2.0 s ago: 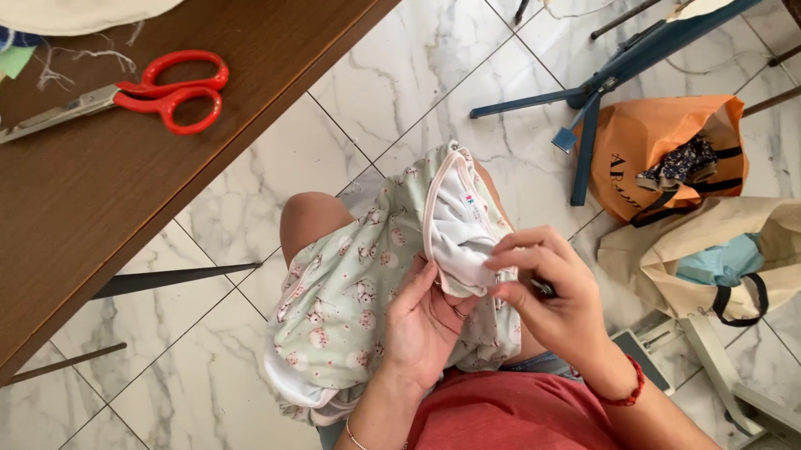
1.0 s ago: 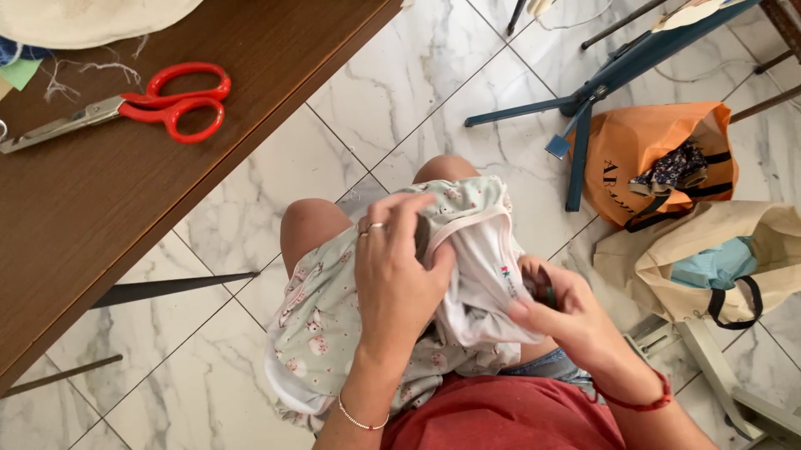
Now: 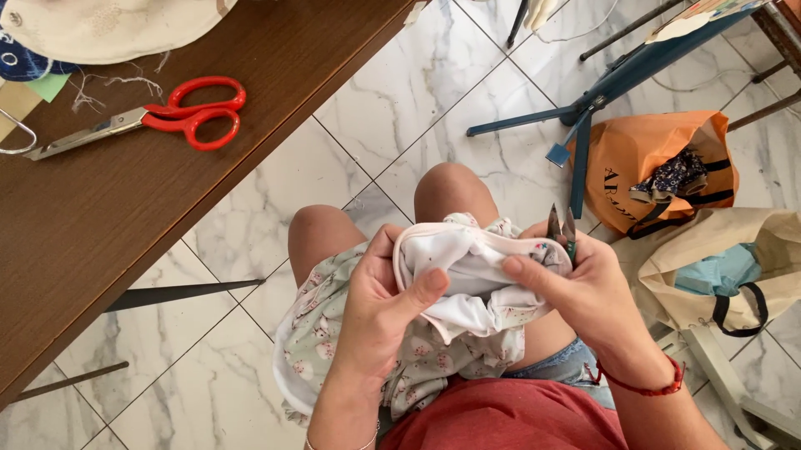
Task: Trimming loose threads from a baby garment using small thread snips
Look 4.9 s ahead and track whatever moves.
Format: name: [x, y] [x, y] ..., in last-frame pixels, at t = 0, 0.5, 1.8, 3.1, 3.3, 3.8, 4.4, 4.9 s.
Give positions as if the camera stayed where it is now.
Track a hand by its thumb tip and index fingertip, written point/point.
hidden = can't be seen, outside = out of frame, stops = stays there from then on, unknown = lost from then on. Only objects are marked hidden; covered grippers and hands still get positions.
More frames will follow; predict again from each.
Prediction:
small dark thread snips: [564, 235] [579, 237] [569, 231] [582, 243] [615, 231] [540, 250] [602, 248] [555, 261]
mint printed baby garment: [473, 285] [495, 284] [494, 277] [465, 274] [472, 269] [465, 273] [472, 271] [508, 288]
left hand: [444, 270]/[426, 252] [518, 266]/[498, 261] [507, 236]/[434, 193] [424, 240]/[407, 223] [436, 236]/[433, 214] [422, 248]/[412, 244] [513, 373]/[518, 347] [479, 236]/[477, 228]
right hand: [510, 267]/[512, 244] [530, 243]/[544, 254] [518, 248]/[531, 241] [535, 245]/[541, 256] [570, 224]/[571, 229] [501, 270]/[506, 237] [566, 256]/[576, 264] [520, 260]/[514, 264]

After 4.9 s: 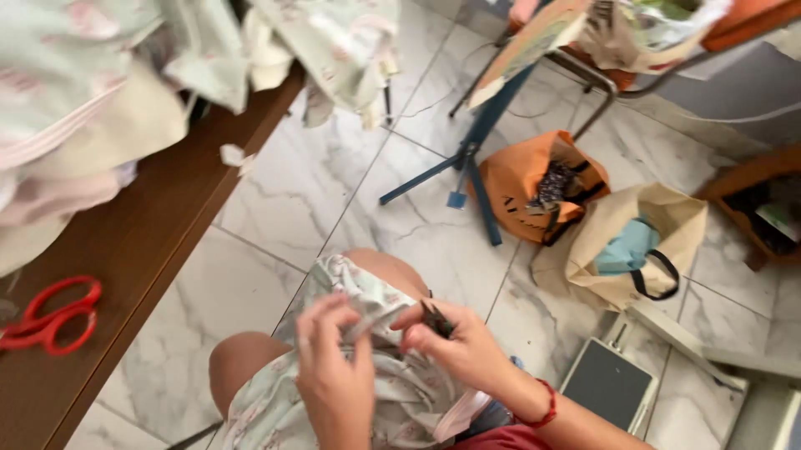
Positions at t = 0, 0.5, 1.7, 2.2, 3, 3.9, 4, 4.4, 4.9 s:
small dark thread snips: [436, 320] [439, 321] [443, 323] [472, 324] [456, 372] [480, 357] [491, 343] [466, 341] [481, 310]
mint printed baby garment: [400, 363] [366, 361] [362, 370] [316, 365] [343, 379] [363, 356] [363, 356] [369, 357] [369, 345]
left hand: [362, 324]/[357, 319] [420, 365]/[398, 360] [355, 360]/[352, 317] [267, 361]/[158, 341] [394, 370]/[379, 355] [436, 368]/[433, 366] [414, 364]/[415, 360] [389, 353]/[402, 375] [423, 348]/[418, 335]
right hand: [405, 332]/[405, 335] [404, 351]/[424, 353] [438, 337]/[417, 349] [458, 379]/[439, 337] [436, 426]/[430, 384] [438, 387]/[443, 354] [447, 352]/[447, 347] [469, 362]/[465, 366] [455, 324]/[442, 317]

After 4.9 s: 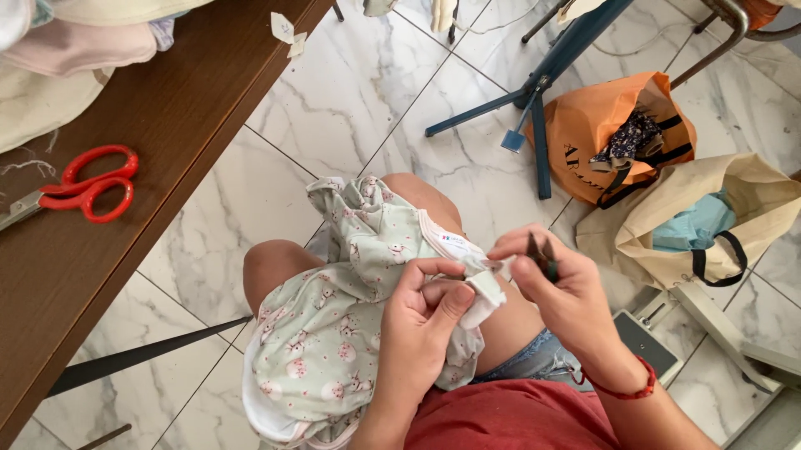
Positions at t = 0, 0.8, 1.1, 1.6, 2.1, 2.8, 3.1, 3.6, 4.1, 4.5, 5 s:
small dark thread snips: [542, 257] [578, 238] [529, 270] [590, 228] [499, 282] outside [741, 162] [503, 227] [477, 265] [489, 275] [485, 289]
mint printed baby garment: [419, 269] [420, 265] [421, 265] [419, 261] [426, 303] [737, 146] [748, 112] [650, 159] stops
left hand: [467, 286]/[462, 272] [474, 266]/[473, 251] [476, 266]/[473, 254] [493, 291]/[483, 260] [511, 341]/[510, 312] [400, 301]/[399, 274] [359, 301]/[360, 293] [445, 287]/[419, 312] [421, 323]/[411, 336] [381, 347]/[390, 309] [383, 321]/[394, 305]
right hand: [508, 267]/[493, 257] [583, 249]/[552, 253] [532, 280]/[536, 303] [572, 260]/[584, 271] [465, 327]/[505, 289] outside outside [469, 233]/[474, 226] [443, 285]/[443, 282] [454, 296]/[458, 289] [455, 293]/[452, 283]

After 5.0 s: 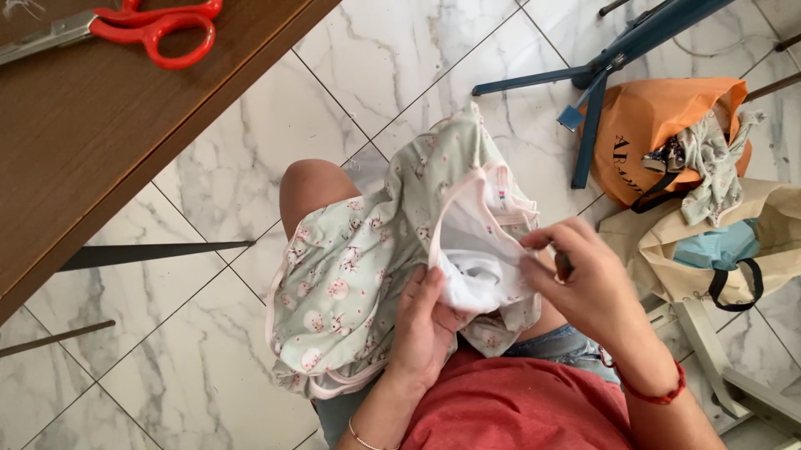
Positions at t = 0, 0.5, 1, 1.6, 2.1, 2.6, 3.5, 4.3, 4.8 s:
small dark thread snips: [562, 262] [525, 301] [510, 307] outside [521, 295] [514, 294] [483, 193] [525, 182] [528, 203]
mint printed baby garment: [469, 244] [460, 243] [465, 241] [460, 243] [464, 243] [466, 241] [451, 257] [458, 259] [450, 250]
left hand: [438, 274]/[448, 260] [455, 272]/[455, 276] [460, 272]/[451, 282] [436, 278]/[446, 283] [462, 276]/[474, 285] [468, 279]/[476, 295] [424, 184]/[417, 174] [400, 197]/[408, 198] [369, 210]/[365, 191]
right hand: [525, 261]/[523, 249] [520, 297]/[496, 290] [532, 312]/[500, 301] outside [528, 314]/[521, 289] [502, 313]/[526, 301] [440, 211]/[456, 150] [496, 194]/[495, 191] [497, 206]/[492, 173]

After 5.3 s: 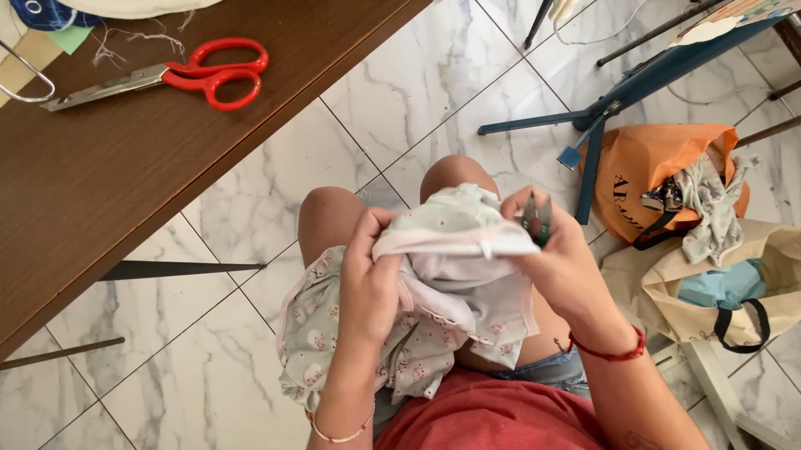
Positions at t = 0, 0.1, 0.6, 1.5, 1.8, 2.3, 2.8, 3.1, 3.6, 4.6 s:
small dark thread snips: [536, 220] [531, 258] [583, 249] [534, 243] [547, 262] [564, 260] [557, 242] [558, 250] [596, 241] [586, 263]
mint printed baby garment: [457, 269] [463, 275] [506, 288] [451, 249] [459, 248] [465, 242] [467, 251] [471, 256] [448, 253] [442, 243]
left hand: [397, 240]/[405, 231] [429, 305]/[431, 274] [504, 306]/[490, 282] [429, 237]/[444, 225] [464, 256]/[476, 254] [485, 270]/[476, 266] [455, 261]/[458, 258] [456, 265]/[451, 242] [475, 357]/[496, 334] [466, 274]/[453, 273]
right hand: [491, 246]/[498, 226] [555, 264]/[512, 278] [528, 241]/[539, 237] [486, 256]/[493, 236] [487, 276]/[503, 249] [499, 289]/[510, 246] [519, 265]/[507, 258] [556, 260]/[535, 277] [555, 246]/[562, 258] [563, 269]/[575, 294]

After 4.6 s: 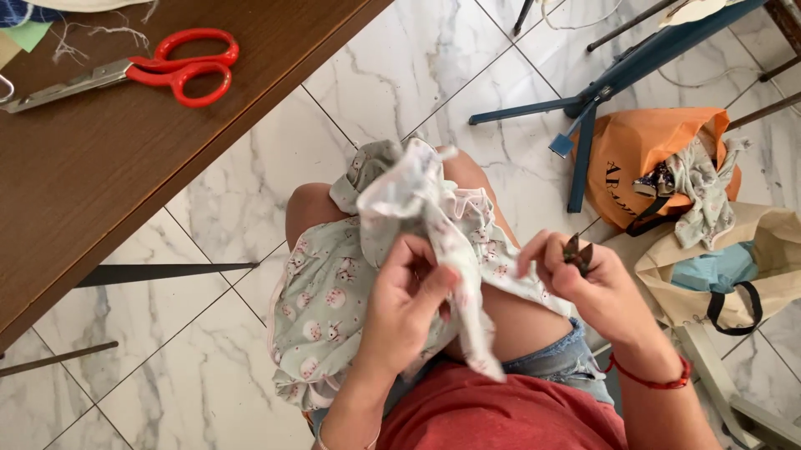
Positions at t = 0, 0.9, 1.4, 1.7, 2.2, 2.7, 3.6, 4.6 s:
small dark thread snips: [577, 255] [573, 271] [578, 252] [574, 253] [643, 262] [725, 272] outside [475, 250]
mint printed baby garment: [432, 238] [430, 221] [436, 235] [441, 235] [472, 263] [477, 249] [703, 181] [703, 181]
mint printed baby garment: hidden hidden hidden hidden hidden hidden [437, 262] [396, 302]
left hand: [453, 270]/[441, 269] [512, 271]/[506, 270] [476, 249]/[472, 248] [475, 255]/[476, 261] [415, 201]/[413, 166] [692, 333]/[744, 316] [422, 299]/[406, 257] [373, 260]/[363, 248]
right hand: [553, 262]/[566, 286] [509, 289]/[524, 242] [561, 279]/[553, 296] [552, 261]/[546, 293] [775, 424]/[696, 420] [642, 280]/[669, 252] outside [456, 255]/[445, 276]

